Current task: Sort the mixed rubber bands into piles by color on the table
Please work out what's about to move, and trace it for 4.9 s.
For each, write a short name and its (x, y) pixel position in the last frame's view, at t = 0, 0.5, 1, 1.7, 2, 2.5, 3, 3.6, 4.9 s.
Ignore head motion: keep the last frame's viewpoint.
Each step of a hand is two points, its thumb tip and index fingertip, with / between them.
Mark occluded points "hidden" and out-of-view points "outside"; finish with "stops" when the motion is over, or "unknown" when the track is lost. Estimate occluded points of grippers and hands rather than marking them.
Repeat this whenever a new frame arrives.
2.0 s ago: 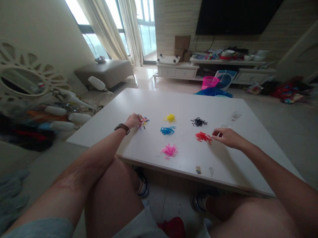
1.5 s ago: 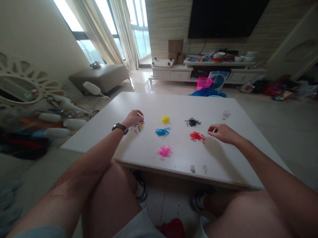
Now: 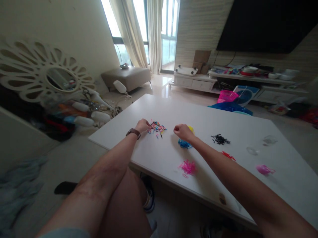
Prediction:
red rubber band: hidden hidden (161, 126) (162, 124) (165, 123) (178, 126) (231, 155) hidden hidden
left hand: (150, 130)/(150, 128) (151, 129)/(150, 130) (148, 127)/(147, 127) (148, 126)/(148, 126) (149, 126)/(149, 126) (150, 129)/(149, 127) (159, 127)/(157, 127) (227, 153)/(229, 153) (160, 131)/(159, 132)
right hand: (176, 131)/(174, 132) (162, 128)/(163, 128) (160, 127)/(162, 127) (163, 125)/(161, 125) (164, 123)/(164, 124) (178, 127)/(178, 128) (233, 155)/(231, 156) (238, 156)/(239, 157) (236, 156)/(234, 159)

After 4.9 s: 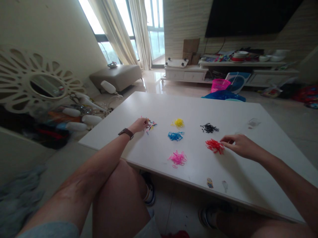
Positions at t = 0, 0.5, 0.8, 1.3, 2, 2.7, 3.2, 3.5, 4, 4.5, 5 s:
bunch of mixed-color rubber bands: (149, 123) (149, 123) (149, 123) (149, 123) (149, 123) (149, 123) (149, 123) (149, 123) (149, 123) (144, 121) (141, 118)
black rubber band: hidden hidden hidden hidden hidden (150, 121) (208, 124) hidden hidden hidden hidden
left hand: (149, 127)/(148, 128) (148, 130)/(148, 131) (145, 125)/(144, 125) (142, 125)/(140, 125) (141, 125)/(141, 124) (144, 124)/(143, 123) (172, 127)/(173, 126) (203, 125)/(205, 125) (189, 119)/(192, 118) (148, 125)/(147, 121) (143, 117)/(144, 116)
right hand: (221, 142)/(220, 145) (209, 139)/(208, 142) (168, 125)/(167, 126) (152, 122)/(152, 122) (151, 123)/(151, 124) (150, 120)/(150, 120) (209, 125)/(208, 125) (220, 123)/(219, 124) (220, 128)/(219, 129) (220, 132)/(218, 133) (221, 133)/(220, 135)

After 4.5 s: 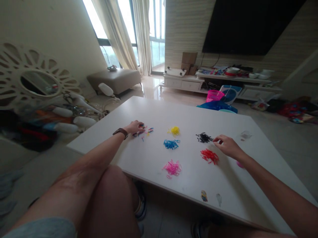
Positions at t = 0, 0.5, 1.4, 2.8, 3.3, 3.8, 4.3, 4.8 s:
bunch of mixed-color rubber bands: (141, 127) (138, 124) (167, 139) (167, 142) (166, 143) (166, 144) (163, 144) (166, 142)
left hand: (144, 131)/(143, 127) (140, 123)/(140, 122) (168, 135)/(173, 135) (170, 136)/(174, 138) (172, 136)/(173, 137) (172, 135)/(174, 138) (171, 135)/(172, 136) (166, 132)/(175, 138)
right hand: (214, 142)/(213, 143) (216, 143)/(215, 145) (187, 142)/(186, 142) (169, 139)/(169, 140) (170, 141)/(169, 143) (170, 142)/(167, 142) (167, 142)/(164, 143) (168, 133)/(169, 134)

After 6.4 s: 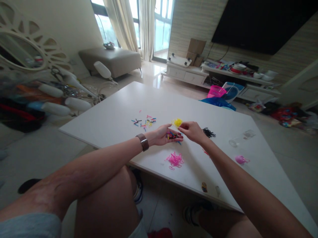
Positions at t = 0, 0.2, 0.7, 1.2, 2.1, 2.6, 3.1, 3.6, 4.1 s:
bunch of mixed-color rubber bands: (172, 136) (170, 136) (169, 132) (161, 127) (164, 131) (167, 129) (170, 130) stops
black rubber band: hidden hidden hidden hidden hidden hidden hidden (178, 131) (202, 130)
left hand: (172, 126)/(182, 133) (173, 126)/(180, 132) (168, 124)/(177, 129) (161, 119)/(169, 123) (167, 122)/(173, 124) (166, 121)/(173, 125) (171, 127)/(176, 127) (174, 132)/(178, 129) (172, 126)/(178, 129)
right hand: (178, 129)/(178, 132) (173, 134)/(173, 135) (179, 127)/(179, 128) (175, 133)/(174, 136) (163, 131)/(163, 131) (174, 122)/(173, 124) (178, 129)/(178, 132) (178, 131)/(179, 132) (205, 129)/(206, 130)

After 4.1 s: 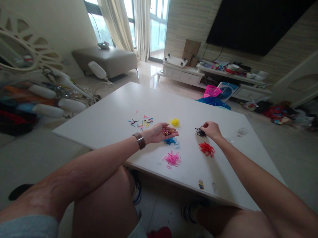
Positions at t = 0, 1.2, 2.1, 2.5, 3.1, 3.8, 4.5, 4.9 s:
bunch of mixed-color rubber bands: (168, 132) (171, 132) (176, 139) (181, 144) (183, 147) (174, 140) (172, 137) (171, 135)
left hand: (169, 126)/(175, 128) (173, 130)/(178, 128) (181, 136)/(183, 137) (185, 139)/(189, 142) (185, 139)/(193, 146) (174, 131)/(182, 137) (173, 128)/(180, 132) (170, 126)/(178, 130)
right hand: (202, 128)/(202, 129) (177, 129)/(176, 131) (197, 129)/(197, 131) (196, 140)/(195, 141) (191, 147)/(190, 148) (177, 121)/(177, 123) (173, 133)/(173, 135) (176, 121)/(175, 121)

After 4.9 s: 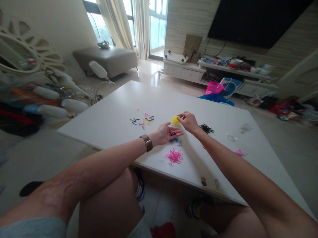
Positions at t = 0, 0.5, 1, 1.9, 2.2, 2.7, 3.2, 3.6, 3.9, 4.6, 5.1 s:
bunch of mixed-color rubber bands: (173, 132) (173, 132) (174, 132) (179, 135) (182, 139) (182, 140) hidden hidden hidden hidden hidden
left hand: (171, 124)/(180, 128) (175, 125)/(178, 124) (175, 127)/(181, 126) (178, 127)/(186, 130) (182, 130)/(192, 135) (183, 133)/(191, 137) (182, 134)/(190, 136) (179, 131)/(187, 132) (176, 134)/(181, 134) (178, 150)/(180, 150) (179, 137)/(184, 143)
right hand: (178, 118)/(177, 119) (174, 133)/(173, 134) (185, 123)/(184, 123) (193, 132)/(192, 133) (187, 141)/(186, 140) (189, 141)/(189, 142) (196, 135)/(195, 136) (194, 141)/(194, 142) (185, 153)/(184, 154) (184, 154)/(179, 152) (183, 147)/(182, 147)

